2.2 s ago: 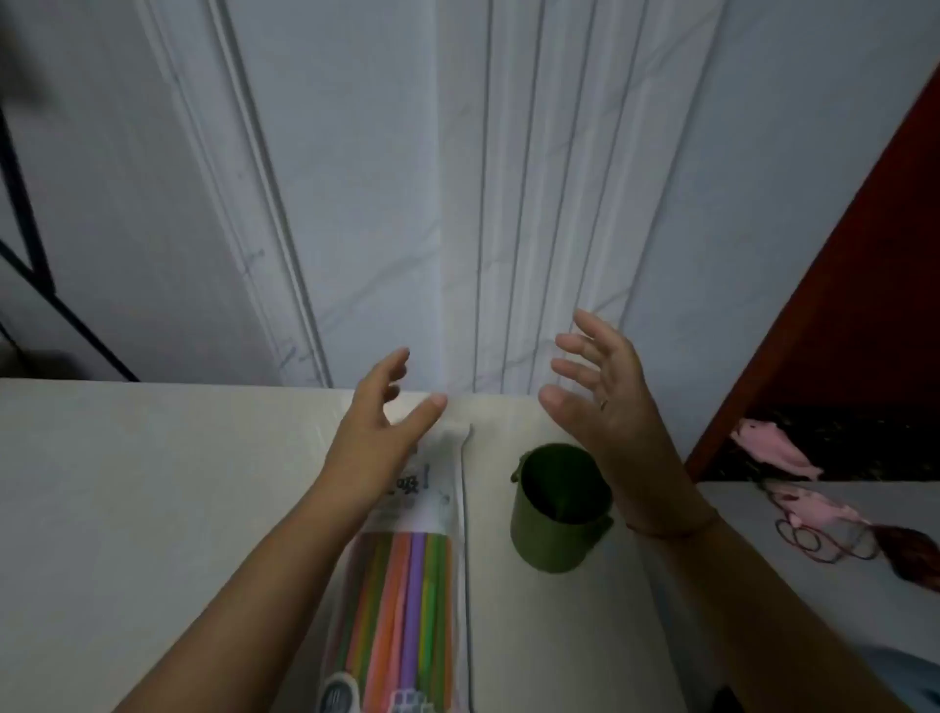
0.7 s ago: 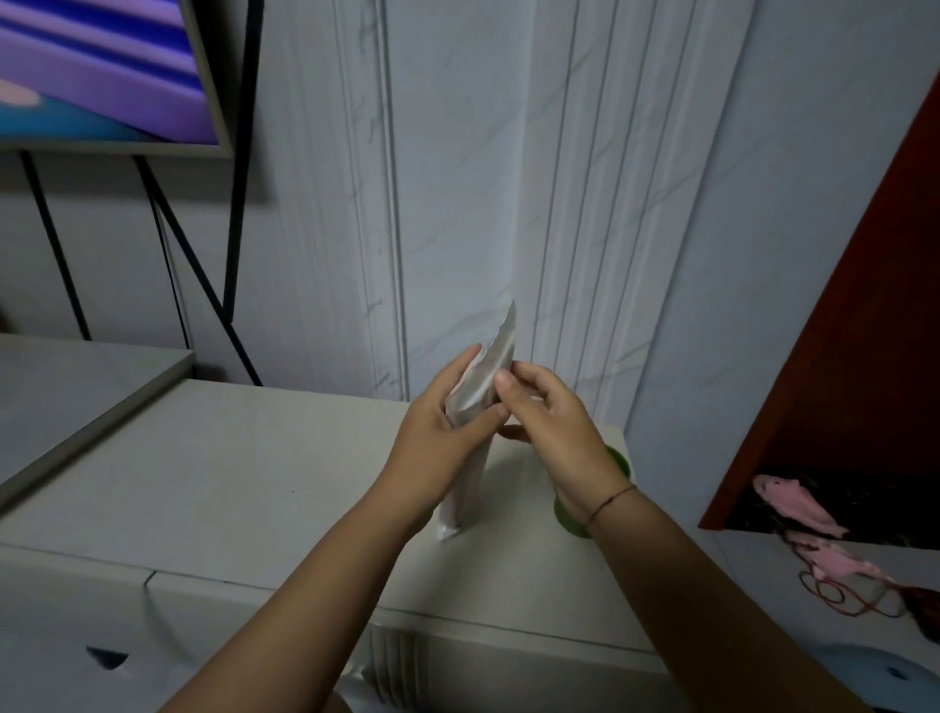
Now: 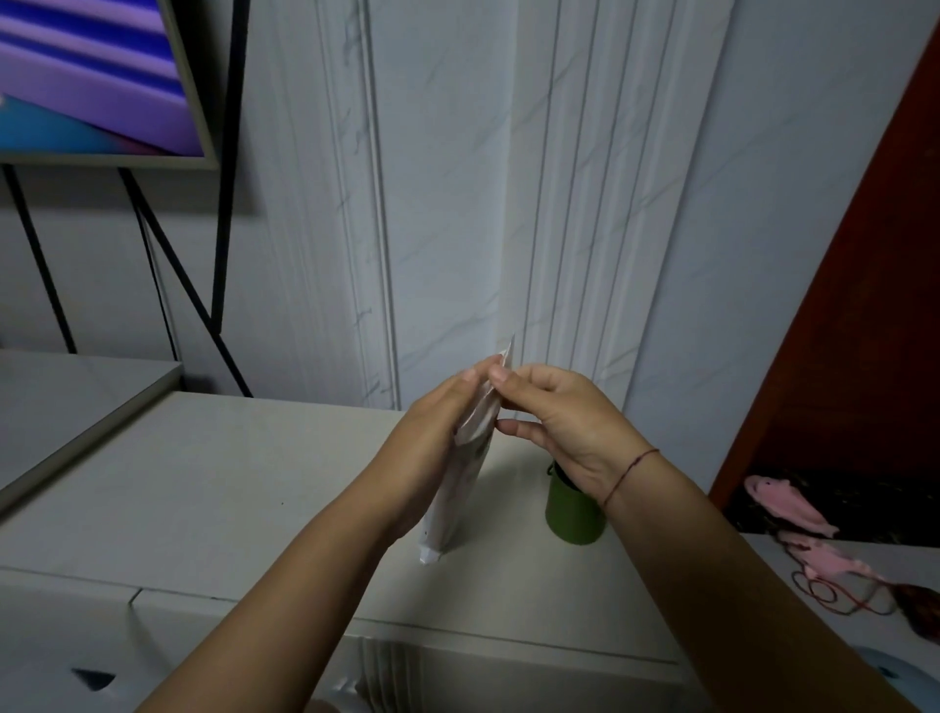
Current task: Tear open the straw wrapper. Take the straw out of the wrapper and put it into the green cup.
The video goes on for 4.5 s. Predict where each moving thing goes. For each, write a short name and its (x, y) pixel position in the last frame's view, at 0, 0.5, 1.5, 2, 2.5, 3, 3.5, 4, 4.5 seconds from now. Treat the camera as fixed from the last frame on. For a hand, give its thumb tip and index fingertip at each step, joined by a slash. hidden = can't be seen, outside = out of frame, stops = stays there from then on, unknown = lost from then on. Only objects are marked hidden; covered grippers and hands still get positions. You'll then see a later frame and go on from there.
white plastic straw packet: (466, 453) (464, 460) (470, 462) (483, 456) (494, 461) (504, 465) (458, 427) (458, 437) (436, 412)
left hand: (490, 363)/(515, 352) (493, 384)/(510, 373) (469, 383)/(484, 407) (494, 371)/(495, 387) (519, 365)/(503, 396) (483, 454)/(539, 501) (471, 413)/(468, 402) (479, 427)/(475, 414) (476, 418)/(470, 400)
right hand: (490, 368)/(482, 388) (486, 382)/(479, 394) (506, 394)/(499, 404) (544, 394)/(540, 379) (579, 414)/(555, 399) (594, 438)/(570, 413) (583, 457)/(595, 433) (556, 464)/(560, 425) (586, 453)/(582, 437)

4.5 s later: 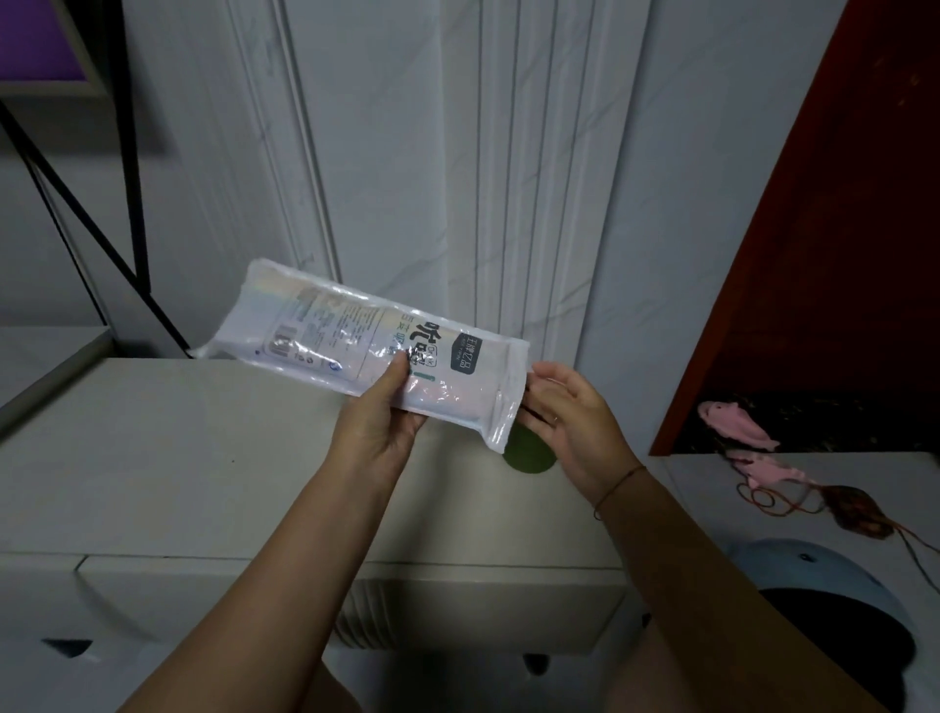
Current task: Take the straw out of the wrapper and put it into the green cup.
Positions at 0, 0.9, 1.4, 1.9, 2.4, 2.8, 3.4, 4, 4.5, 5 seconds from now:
white plastic straw packet: (370, 350) (368, 346) (367, 380) (367, 393) (356, 402) (347, 408) (324, 412) (374, 409) (378, 380) (369, 331)
bunch of orange and yellow straws: hidden (532, 405) (517, 383) (539, 374) (547, 367) (570, 363) (670, 350) (600, 361) stops
left hand: (416, 355)/(411, 338) (404, 343)/(398, 329) (391, 362)/(381, 352) (383, 372)/(376, 364) (370, 380)/(366, 375) (363, 384)/(358, 377) (344, 391)/(338, 385) (393, 390)/(387, 384) (413, 378)/(405, 361) (414, 357)/(397, 329)
right hand: (530, 382)/(527, 368) (525, 379)/(508, 377) (521, 383)/(518, 378) (538, 367)/(526, 360) (569, 346)/(560, 352) (570, 344)/(565, 347) (647, 336)/(641, 341) (556, 384)/(563, 397) (553, 388)/(522, 388) (527, 392)/(515, 390)

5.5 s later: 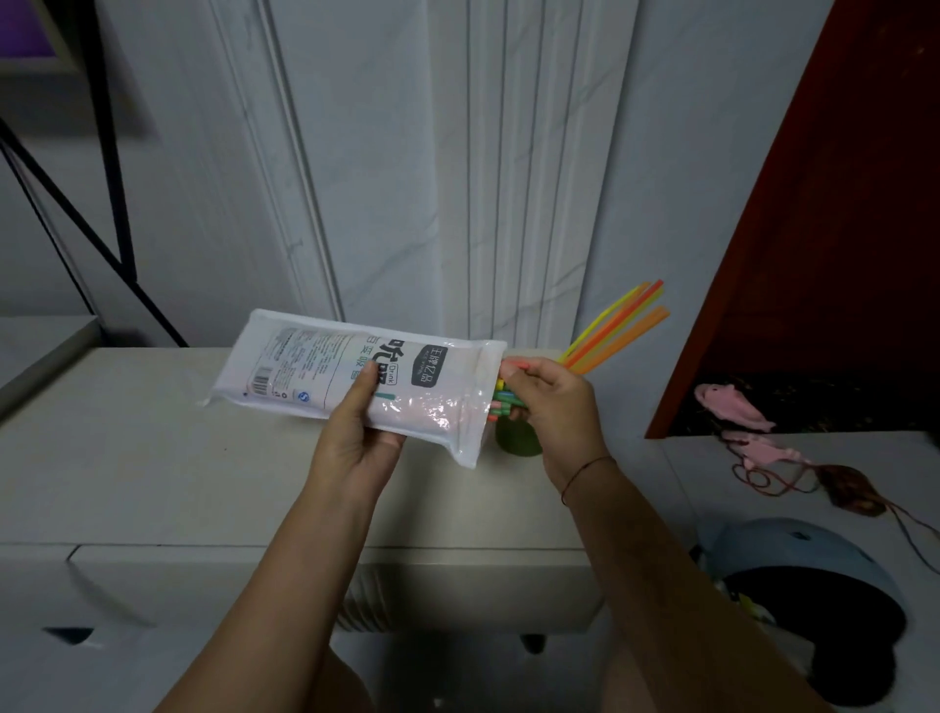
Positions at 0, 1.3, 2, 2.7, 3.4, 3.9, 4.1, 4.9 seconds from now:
white plastic straw packet: (364, 379) (355, 407) (308, 411) (332, 406) (349, 400) (318, 350) (313, 323) (329, 400)
bunch of yellow, green and blue straws: (505, 395) (556, 363) (645, 314) (580, 343) stops
left hand: (389, 366)/(379, 351) (378, 389)/(366, 383) (329, 388)/(321, 386) (354, 386)/(343, 382) (378, 382)/(364, 371) (385, 364)/(360, 341) (389, 357)/(365, 331) (355, 384)/(343, 371)
right hand: (505, 367)/(498, 362) (535, 346)/(526, 348) (655, 284)/(651, 295) (599, 316)/(605, 316) (596, 364)/(589, 382) (513, 388)/(479, 379) (500, 388)/(477, 382) (531, 361)/(525, 362)

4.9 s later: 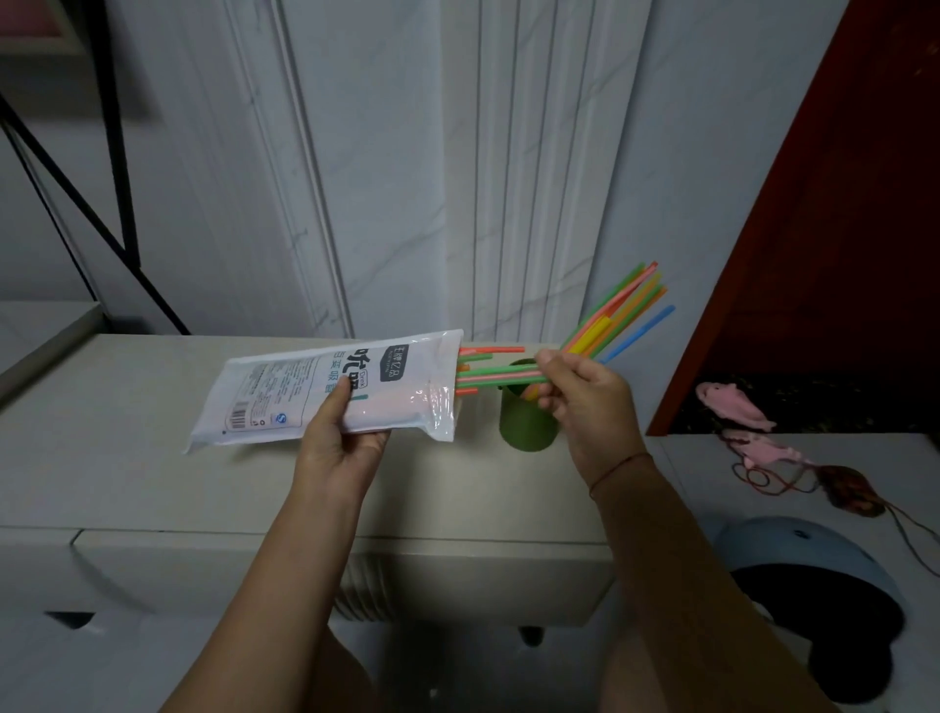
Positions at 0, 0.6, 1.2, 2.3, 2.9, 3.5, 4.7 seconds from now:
white plastic straw packet: (335, 390) (331, 393) (313, 403) (313, 402) (320, 402) (331, 398) (322, 325)
bunch of green and pink straws: (508, 373) (532, 361) (580, 335) (691, 298) (594, 325) (587, 323) (589, 319)
left hand: (361, 374)/(349, 361) (356, 377)/(343, 368) (340, 386)/(331, 377) (341, 384)/(334, 375) (347, 385)/(338, 374) (355, 384)/(343, 372) (383, 357)/(366, 329)
right hand: (539, 354)/(532, 355) (527, 348)/(520, 345) (585, 311)/(575, 319) (679, 279)/(673, 287) (599, 290)/(602, 291) (605, 316)/(626, 316) (510, 386)/(483, 380)

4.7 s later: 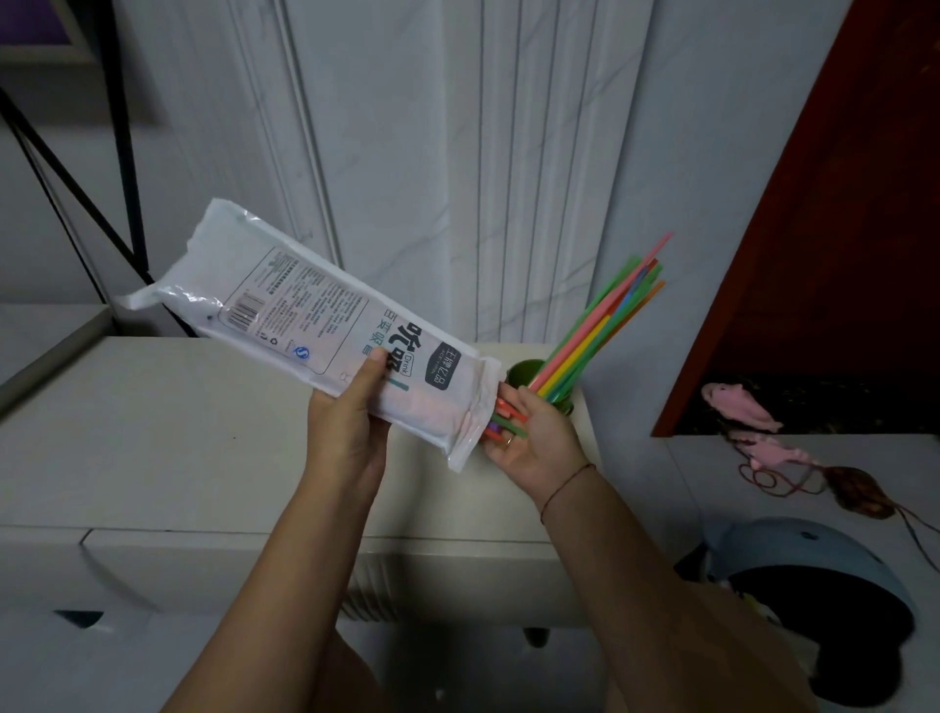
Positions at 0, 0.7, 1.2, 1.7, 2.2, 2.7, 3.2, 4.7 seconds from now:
white plastic straw packet: (326, 326) (353, 401) (362, 401) (349, 405) (354, 406) (315, 405) (343, 403) (333, 394)
bunch of orange and pink straws: (507, 407) (522, 368) (496, 389) (530, 368) (560, 368) (642, 327) (598, 339) (609, 345)
bunch of green, purple and red straws: hidden (488, 398) (500, 409) (483, 399) (482, 396) (443, 388) (471, 393) (505, 399)
left hand: (387, 358)/(370, 330) (375, 389)/(363, 377) (393, 391)/(378, 377) (375, 395)/(359, 384) (377, 398)/(361, 388) (340, 393)/(328, 383) (367, 393)/(353, 382) (377, 384)/(363, 368)
right hand: (513, 386)/(486, 381) (541, 354)/(535, 361) (506, 377)/(503, 381) (557, 351)/(550, 354) (551, 352)/(543, 356) (667, 304)/(653, 311) (592, 329)/(590, 336) (530, 389)/(523, 386)

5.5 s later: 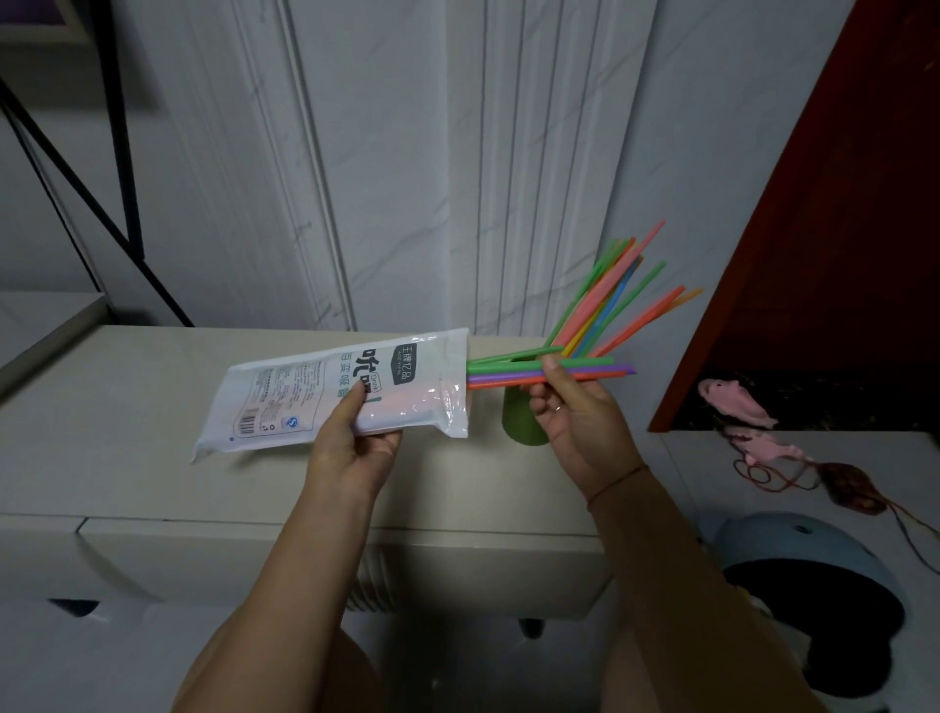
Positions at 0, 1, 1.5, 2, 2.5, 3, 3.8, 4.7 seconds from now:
white plastic straw packet: (341, 390) (316, 398) (327, 398) (339, 397) (349, 396) (348, 394) (373, 330) (363, 375)
bunch of green, purple and red straws: (548, 373) (653, 313) (595, 332) (596, 333) (589, 337) (593, 337) stops
bunch of orange and green straws: hidden hidden hidden hidden hidden hidden (541, 418) (510, 428)
left hand: (374, 380)/(359, 368) (347, 384)/(337, 375) (359, 387)/(346, 378) (373, 386)/(359, 377) (381, 387)/(368, 375) (385, 385)/(372, 372) (431, 371)/(413, 338) (403, 378)/(390, 361)
right hand: (543, 359)/(539, 351) (647, 294)/(646, 304) (570, 327)/(575, 336) (594, 316)/(596, 328) (562, 352)/(567, 370) (562, 354)/(568, 391) (540, 392)/(511, 383) (509, 399)/(501, 400)

